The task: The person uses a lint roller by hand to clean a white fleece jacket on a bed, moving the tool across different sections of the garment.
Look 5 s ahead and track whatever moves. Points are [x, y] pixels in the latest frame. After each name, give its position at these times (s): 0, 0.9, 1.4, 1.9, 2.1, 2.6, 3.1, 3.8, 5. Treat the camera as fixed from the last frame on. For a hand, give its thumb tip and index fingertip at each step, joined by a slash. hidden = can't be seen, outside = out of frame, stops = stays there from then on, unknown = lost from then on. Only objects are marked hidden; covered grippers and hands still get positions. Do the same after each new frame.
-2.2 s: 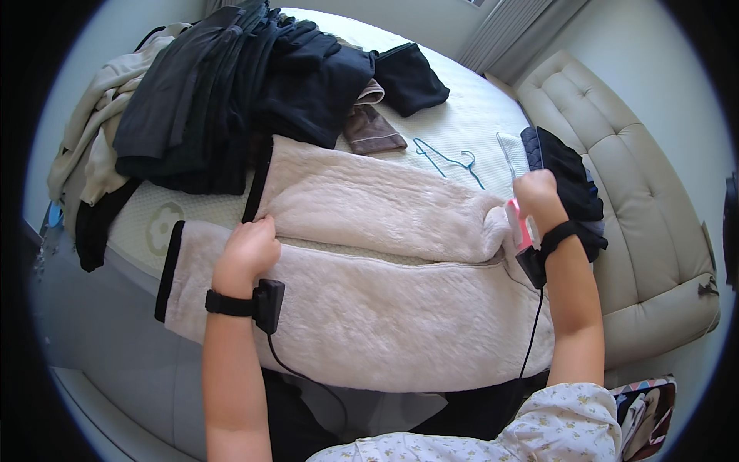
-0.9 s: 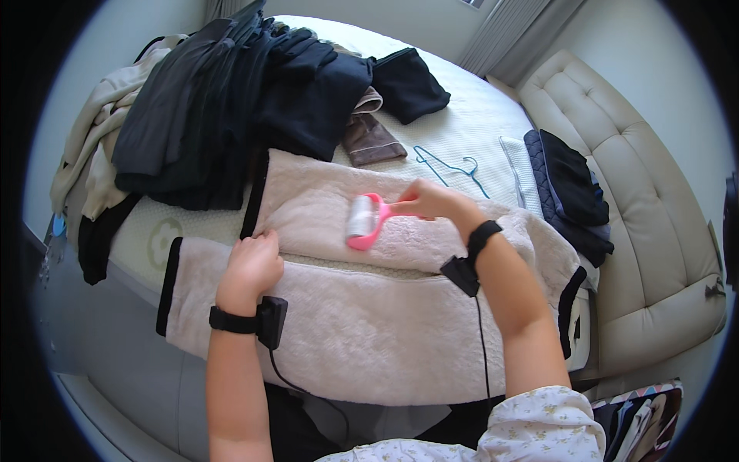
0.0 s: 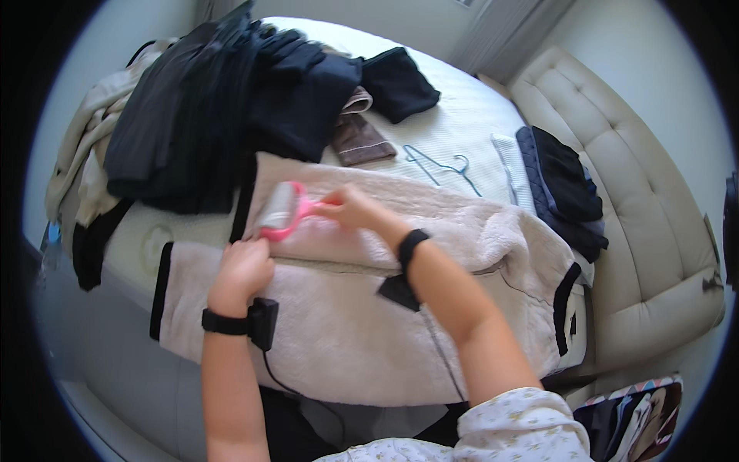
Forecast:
pink lint roller: [289, 210] [522, 251] [518, 281] [462, 221] [521, 241] [546, 267] [482, 225] [490, 255] [556, 323]
left hand: [258, 260]/[258, 254] [368, 283]/[374, 247] [438, 258]/[442, 241] [436, 273]/[431, 247] [440, 271]/[433, 245] [442, 273]/[437, 243] [442, 276]/[436, 249] [445, 270]/[443, 245] [454, 268]/[456, 246]
right hand: [313, 209]/[322, 213] [532, 252]/[533, 259] [532, 279]/[535, 289] [479, 223]/[479, 222] [527, 244]/[531, 241] [552, 276]/[559, 276] [503, 230]/[502, 234] [506, 261]/[507, 264] [570, 330]/[570, 332]

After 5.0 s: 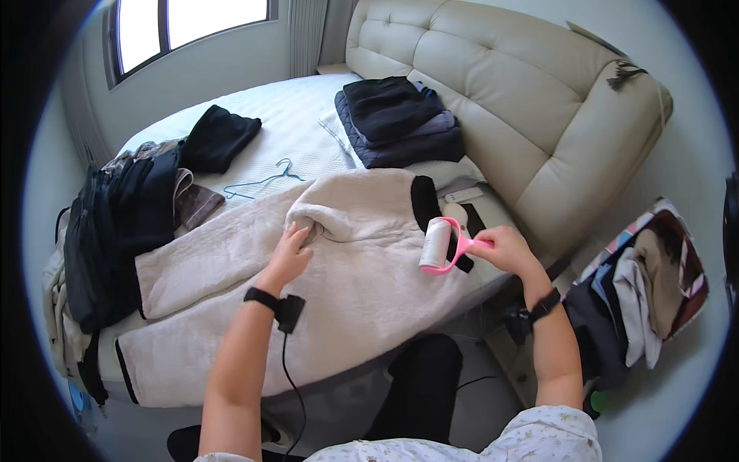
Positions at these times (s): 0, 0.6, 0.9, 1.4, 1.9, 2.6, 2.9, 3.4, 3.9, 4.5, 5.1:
pink lint roller: [446, 246] [385, 347] [375, 319] [411, 317] [412, 316] [411, 311] stops
left hand: [312, 251]/[310, 231] [348, 329]/[380, 320] [306, 313]/[352, 298] [365, 334]/[365, 308] [374, 343]/[365, 316] [385, 341]/[367, 327] [382, 340]/[368, 329] [384, 337]/[366, 325] [384, 335]/[366, 325] [377, 334]/[367, 319] [360, 329]/[362, 328]
right hand: [466, 245]/[476, 245] [426, 359]/[429, 337] [411, 337]/[411, 320] [434, 338]/[439, 320] [433, 339]/[441, 322] stops

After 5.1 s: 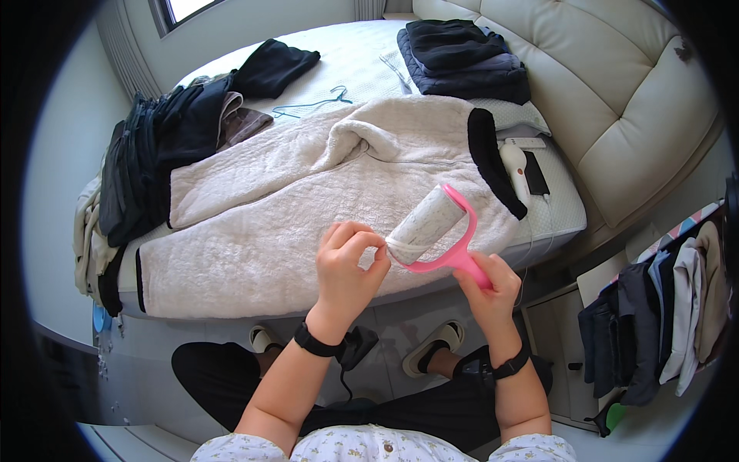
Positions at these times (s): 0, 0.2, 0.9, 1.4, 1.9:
pink lint roller: [436, 232] [432, 233] [421, 219] [406, 221] [402, 224]
left hand: [377, 248]/[379, 245] [375, 251]/[376, 249] [396, 263]/[382, 249] [393, 261]/[388, 250] [371, 257]/[384, 254]
right hand: [455, 271]/[470, 254] [452, 272]/[467, 254] [440, 256]/[456, 241] [423, 262]/[442, 243] [425, 260]/[441, 241]

